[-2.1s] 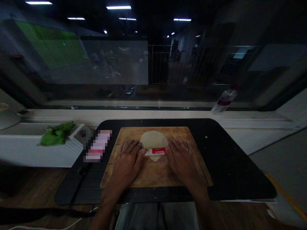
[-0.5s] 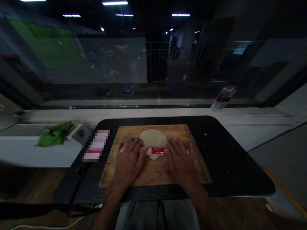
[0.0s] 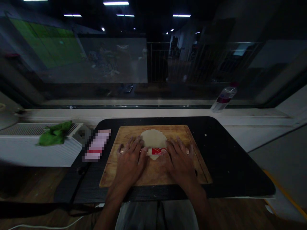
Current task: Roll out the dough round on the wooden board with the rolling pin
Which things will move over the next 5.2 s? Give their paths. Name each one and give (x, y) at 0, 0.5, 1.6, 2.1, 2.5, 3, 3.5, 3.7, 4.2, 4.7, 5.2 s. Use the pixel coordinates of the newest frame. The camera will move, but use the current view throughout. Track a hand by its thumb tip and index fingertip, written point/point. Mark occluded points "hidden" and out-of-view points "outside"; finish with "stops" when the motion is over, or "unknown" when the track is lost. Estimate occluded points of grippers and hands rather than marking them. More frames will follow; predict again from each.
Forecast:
wooden rolling pin with red and white label: (155, 151) (154, 156) (154, 149) (154, 157) (155, 163) (155, 158) (156, 147) (156, 143) (161, 117) (166, 117) (165, 118)
left hand: (144, 148)/(145, 143) (144, 157)/(144, 145) (145, 147)/(146, 140) (142, 159)/(145, 148) (141, 168)/(146, 154) (145, 161)/(146, 146) (145, 144)/(146, 134) (141, 139)/(139, 128) (159, 146)/(152, 130) (175, 149)/(170, 135) (161, 152)/(166, 143)
right hand: (166, 151)/(164, 143) (165, 158)/(165, 145) (164, 147)/(162, 142) (167, 162)/(164, 148) (165, 166)/(163, 151) (164, 163)/(163, 147) (164, 149)/(162, 140) (168, 145)/(168, 142) (168, 124)/(170, 124) (172, 125)/(173, 125) (171, 126)/(172, 126)

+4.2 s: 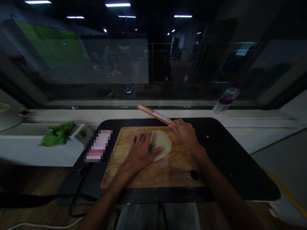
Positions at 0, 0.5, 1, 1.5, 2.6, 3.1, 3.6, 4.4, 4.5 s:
wooden rolling pin with red and white label: (162, 118) (168, 118) (166, 120) (156, 134) (155, 143) (155, 152) (156, 156) (157, 164) (157, 163)
flat pale dough round: (158, 144) (160, 143) (154, 144) (152, 146) stops
left hand: (160, 147)/(154, 131) (176, 151)/(172, 137) (163, 153)/(167, 145) (141, 128)/(143, 128) (141, 139)/(143, 135) (141, 150)/(143, 142) (142, 156)/(145, 146) (143, 163)/(145, 149) (143, 162)/(145, 149)
right hand: (170, 125)/(172, 125) (174, 126)/(175, 126) (173, 127)/(173, 127) (166, 138)/(164, 134) (171, 137)/(169, 131) (173, 147)/(171, 139) (177, 155)/(171, 144) (173, 161)/(169, 148) (173, 157)/(169, 146)

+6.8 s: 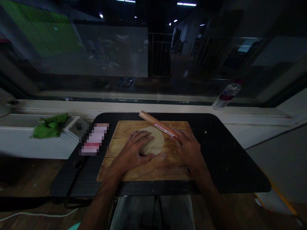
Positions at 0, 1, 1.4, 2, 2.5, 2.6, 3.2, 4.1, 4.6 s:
wooden rolling pin with red and white label: (165, 130) (165, 130) (164, 129) (164, 129) (161, 133) (157, 138) (155, 141) (154, 152) (154, 153)
flat pale dough round: (150, 141) (151, 140) (156, 144) (154, 141) (153, 139) stops
left hand: (152, 154)/(154, 138) (150, 143)/(145, 128) (156, 162)/(154, 133) (147, 153)/(153, 141) (138, 137)/(140, 127) (138, 135)/(140, 128) (141, 138)/(145, 140) (140, 153)/(146, 150) (141, 154)/(145, 153)
right hand: (173, 137)/(171, 128) (172, 136)/(170, 128) (172, 137)/(169, 129) (172, 137)/(169, 129) (170, 140)/(166, 131) (168, 142)/(163, 135) (167, 143)/(160, 138) (167, 152)/(160, 148) (165, 154)/(160, 151)

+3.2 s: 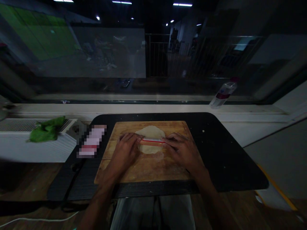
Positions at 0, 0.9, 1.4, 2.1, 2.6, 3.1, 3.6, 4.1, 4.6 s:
wooden rolling pin with red and white label: (153, 142) (152, 152) (152, 154) (154, 144) (153, 146) (154, 149) (154, 147) (152, 143) (152, 145)
left hand: (138, 139)/(143, 140) (137, 154)/(144, 151) (139, 155)/(143, 154) (137, 138)/(139, 132) (135, 140)/(138, 132) (136, 141)/(140, 134) (134, 140)/(139, 137) (128, 137)/(131, 132) (132, 138)/(136, 139)
right hand: (165, 143)/(158, 138) (165, 152)/(158, 149) (163, 155)/(158, 151) (167, 138)/(163, 130) (172, 143)/(168, 136) (173, 149)/(170, 138) (172, 143)/(167, 138) (169, 148)/(163, 140) (169, 148)/(163, 141)

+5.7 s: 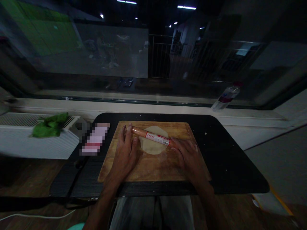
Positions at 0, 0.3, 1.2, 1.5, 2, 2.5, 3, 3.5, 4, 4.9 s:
wooden rolling pin with red and white label: (157, 139) (157, 139) (161, 135) (160, 136) (159, 135) (160, 136) (155, 145) (155, 141) (154, 136) (155, 132)
left hand: (136, 137)/(132, 124) (136, 137)/(130, 125) (138, 140)/(137, 130) (144, 145)/(145, 137) (146, 146)/(150, 138) (149, 148)/(153, 139) (139, 135)/(143, 129) (139, 133)/(141, 125) (139, 127)/(141, 117) (141, 119)/(141, 112)
right hand: (176, 148)/(170, 138) (176, 148)/(168, 138) (177, 146)/(171, 135) (176, 147)/(170, 137) (175, 146)/(170, 136) (175, 146)/(170, 137) (175, 150)/(166, 141) (167, 135)/(166, 128) (166, 127)/(164, 118) (165, 117)/(165, 110)

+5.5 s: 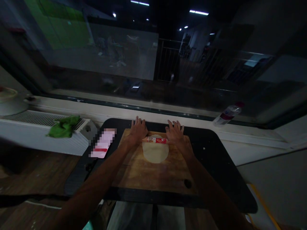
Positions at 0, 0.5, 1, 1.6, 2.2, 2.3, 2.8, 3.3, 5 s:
wooden rolling pin with red and white label: (156, 141) (156, 146) (156, 149) (156, 140) (156, 136) (156, 135) (156, 138) (157, 139) (155, 143)
left hand: (145, 126)/(145, 121) (144, 136)/(143, 128) (143, 142)/(143, 132) (145, 125)/(144, 117) (145, 118)/(145, 112) (146, 119)/(146, 113) (146, 125)/(143, 119) (150, 132)/(144, 123) (145, 135)/(143, 128)
right hand: (168, 127)/(169, 120) (170, 142)/(168, 129) (170, 147)/(171, 135) (167, 126)/(169, 120) (168, 120)/(168, 116) (167, 120)/(168, 116) (167, 127)/(169, 121) (167, 134)/(170, 126) unknown

